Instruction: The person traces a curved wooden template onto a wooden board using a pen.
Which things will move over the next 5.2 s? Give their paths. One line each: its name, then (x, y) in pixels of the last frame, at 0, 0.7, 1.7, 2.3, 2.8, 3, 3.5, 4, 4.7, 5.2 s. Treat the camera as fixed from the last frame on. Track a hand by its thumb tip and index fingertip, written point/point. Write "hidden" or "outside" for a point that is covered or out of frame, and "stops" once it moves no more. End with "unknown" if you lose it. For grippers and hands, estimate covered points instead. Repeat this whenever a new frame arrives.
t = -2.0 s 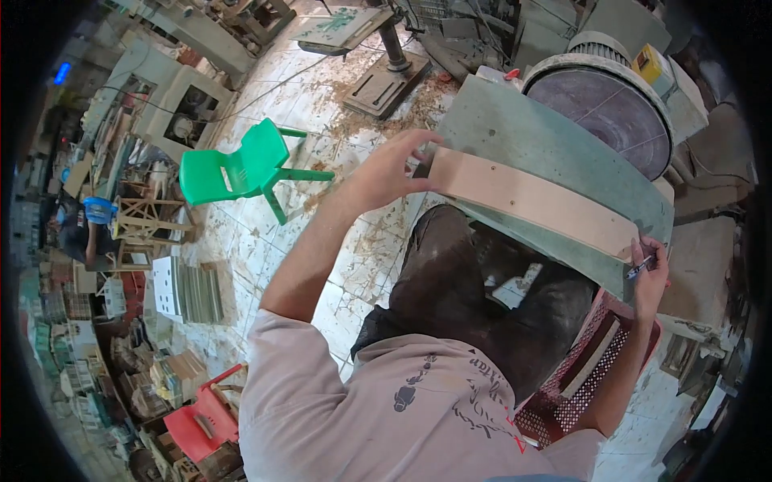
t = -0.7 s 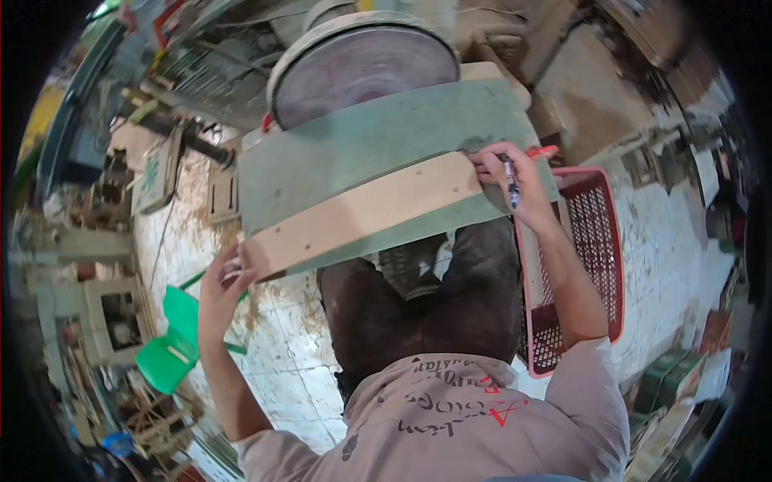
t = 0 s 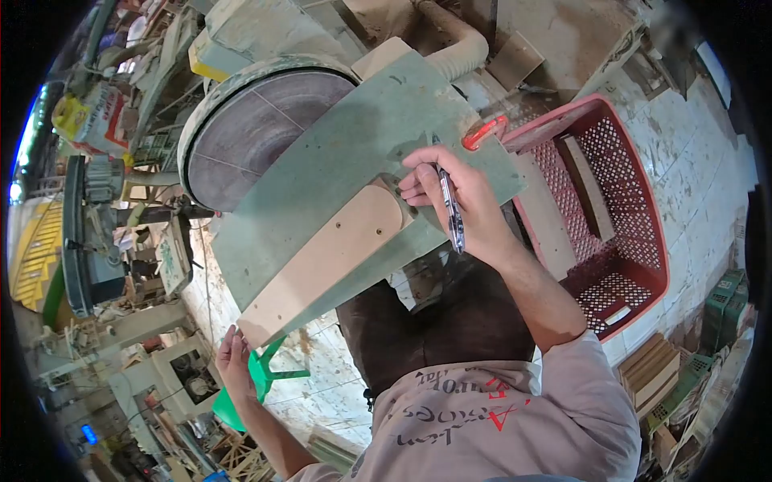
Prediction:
wooden template with rounded end: (321, 259) (314, 268) (304, 271) (302, 275) (301, 280) (302, 280) (300, 276) (304, 257) (308, 264) (307, 265)
black gel pen: (450, 208) (428, 223) (451, 173) (442, 186) (440, 205) (447, 200) (469, 201) (446, 154) (410, 142) (407, 147)
left hand: (234, 338)/(232, 325) (242, 335)/(243, 325) (250, 323)/(251, 314) (250, 322)/(252, 316) (240, 323)/(226, 313) (298, 288)/(282, 270) (390, 245)/(368, 209) (390, 252)/(373, 211) (399, 255)/(380, 213) (399, 257)/(380, 212)
right hand: (419, 170)/(410, 168) (395, 205)/(398, 185) (414, 166)/(422, 158) (401, 176)/(414, 169) (400, 184)/(402, 171) (406, 173)/(405, 161) (423, 164)/(410, 155) (409, 173)/(406, 165) (376, 177)/(386, 168) (372, 177)/(384, 169)

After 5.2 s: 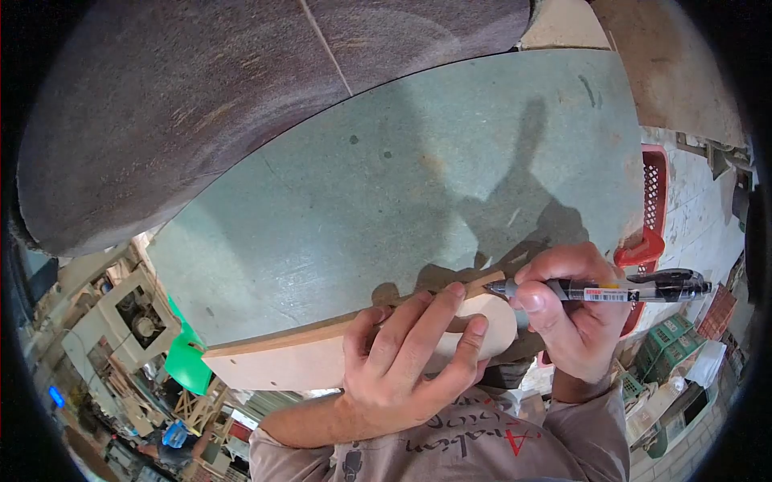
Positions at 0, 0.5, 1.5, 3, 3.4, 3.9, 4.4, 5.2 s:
wooden template with rounded end: (334, 360) (333, 362) (338, 361) (348, 373) (346, 373) stops
black gel pen: (598, 290) (601, 297) (608, 322) (577, 371) (571, 369) (571, 373) (564, 381) (553, 393)
left hand: (471, 356)/(482, 323) (469, 355)/(484, 317) (455, 348)/(476, 319) (454, 342)/(463, 313) (453, 343)/(473, 313) stops
right hand: (510, 295)/(527, 274) (511, 297)/(527, 281) (535, 315)/(549, 307) (525, 350)/(552, 333) (524, 347)/(544, 331) (524, 349)/(550, 337) (525, 357)/(549, 346) (519, 364)/(542, 352)

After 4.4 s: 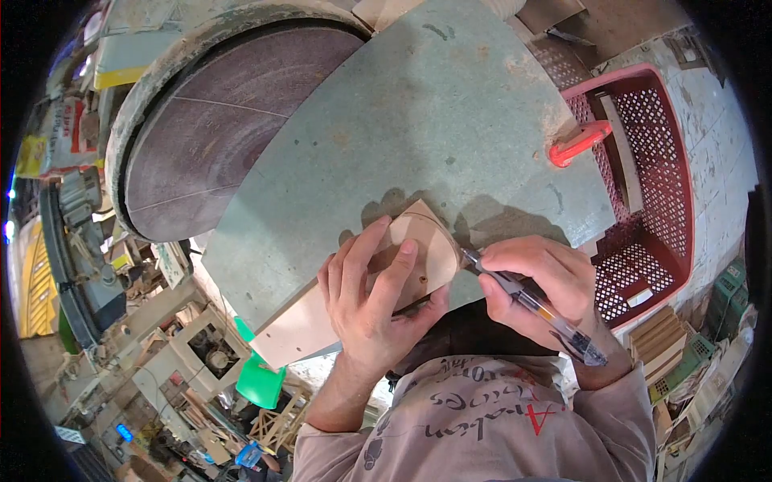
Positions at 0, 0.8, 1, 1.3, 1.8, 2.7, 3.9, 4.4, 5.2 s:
black gel pen: (533, 306) (527, 324) (539, 318) (570, 272) (544, 304) (544, 302) (545, 295) (548, 242) (549, 186)
right hand: (483, 284)/(490, 261) (483, 294)/(489, 272) (486, 301)/(494, 280) (483, 283)/(501, 261) (483, 295)/(488, 282) (482, 293)/(488, 282) (478, 290)/(485, 273) (472, 266)/(479, 242) (468, 231)/(473, 222)

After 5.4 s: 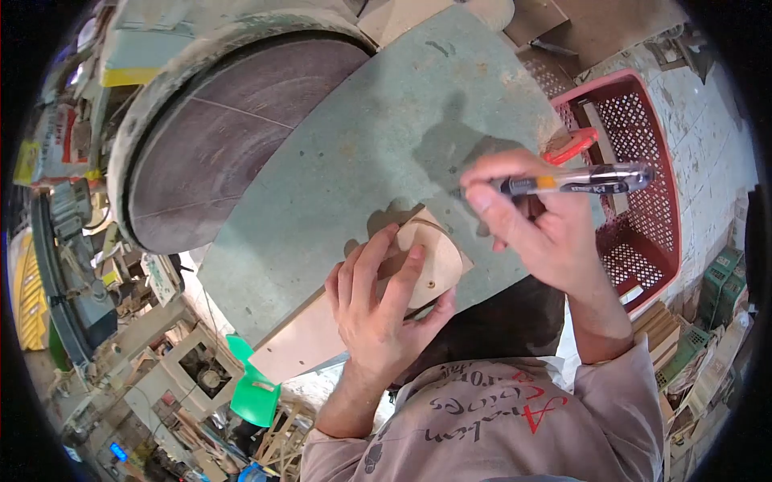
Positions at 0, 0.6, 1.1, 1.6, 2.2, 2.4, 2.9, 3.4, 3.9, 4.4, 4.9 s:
wooden template with rounded end: (324, 318) (344, 293) (285, 221) (281, 227) stops
rectangular wooden board: (322, 295) (322, 295) (322, 295) (339, 294) (238, 405) (332, 360) (687, 218) (631, 182) (610, 151) stops
black gel pen: (557, 183) (554, 171) (553, 158) (502, 168) (424, 143) stops
left hand: (435, 288)/(416, 253) (362, 340)/(335, 312) (301, 277)/(274, 242) (359, 344)/(309, 306) (271, 470)/(214, 434) (255, 467)/(251, 388) unknown
right hand: (469, 214)/(465, 199) (504, 159)/(475, 143) (506, 149)/(483, 134) (481, 170)/(471, 120) (435, 427)/(418, 382) (489, 411)/(497, 378) (686, 316)/(686, 303) (654, 242)/(650, 236) (612, 236)/(608, 240) (588, 222)/(595, 216) (603, 194)/(592, 196)

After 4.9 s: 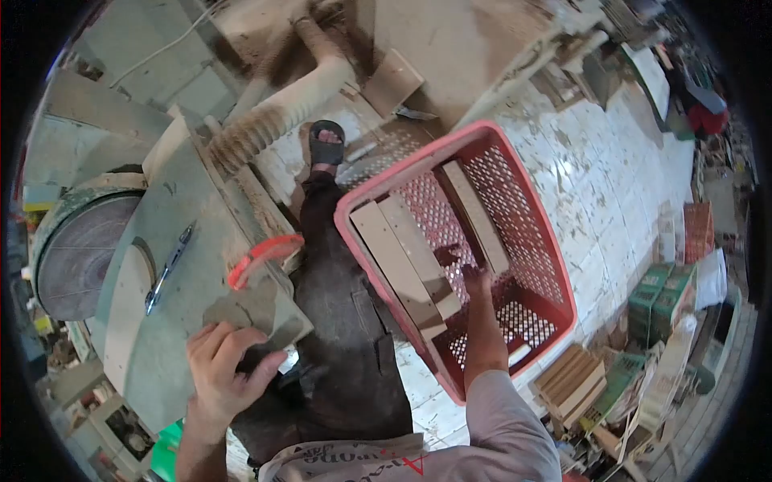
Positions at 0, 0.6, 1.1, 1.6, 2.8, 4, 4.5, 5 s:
stack of wooden boards: (405, 261) (405, 261) (402, 260) (403, 263) (494, 286) (103, 299) (118, 282) (117, 283)
left hand: (283, 354)/(254, 342) (291, 372)/(254, 350) (287, 367)/(257, 348) (285, 363)/(259, 345) (230, 347)/(214, 342) (160, 408)/(137, 393) (160, 403)/(142, 392) (162, 401)/(137, 387)
right hand: (480, 257)/(472, 260) (487, 244)/(480, 244) (410, 250)/(416, 236) (412, 258)/(419, 244) (493, 309)/(500, 275) (125, 364)/(73, 310) (134, 338)/(85, 312) (133, 339)/(86, 334)

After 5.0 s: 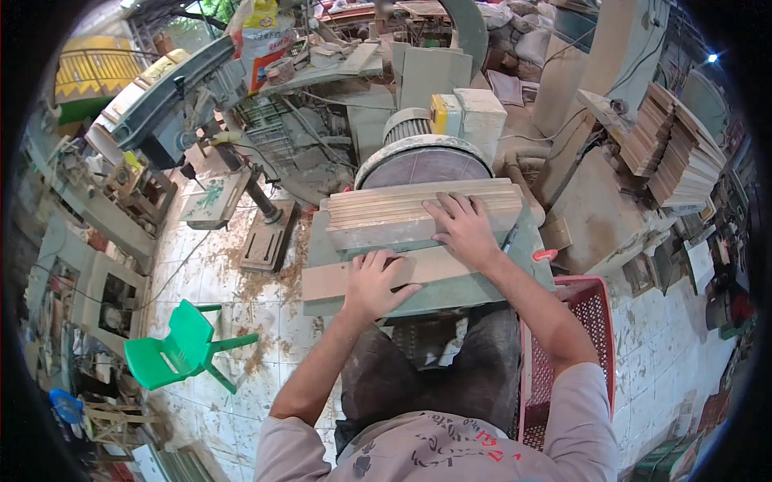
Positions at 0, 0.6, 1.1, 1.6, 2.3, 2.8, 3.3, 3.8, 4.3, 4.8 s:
wooden template with rounded end: (404, 269) (404, 269) (404, 269) (404, 269) (404, 269) (404, 269) (404, 269) (388, 275) (357, 274) (425, 274)
black gel pen: (510, 237) (501, 254) (506, 259) (519, 274) (508, 263) (512, 285) (529, 289) (529, 315) (464, 338) (554, 319)
rectangular wooden board with white smudges: (416, 233) (426, 232) (426, 232) (426, 232) (424, 239) (442, 245) (492, 256) (502, 304) (438, 275) (438, 275)
left hand: (413, 286)/(404, 262) (410, 286)/(403, 259) (406, 292)/(398, 262) (398, 268)/(393, 242) (360, 248)/(355, 238) (340, 201)/(326, 173) (437, 291)/(433, 273) (391, 298)/(388, 269) (356, 297)/(352, 261) (463, 292)/(469, 267)
right hand: (439, 239)/(428, 203) (513, 256)/(511, 235) (520, 259)/(511, 249) (505, 264)/(505, 256) (492, 251)/(500, 233) (476, 299)/(477, 280) (503, 279)/(494, 272) (519, 303)/(517, 301) (449, 313)/(435, 305) (548, 292)/(538, 290)

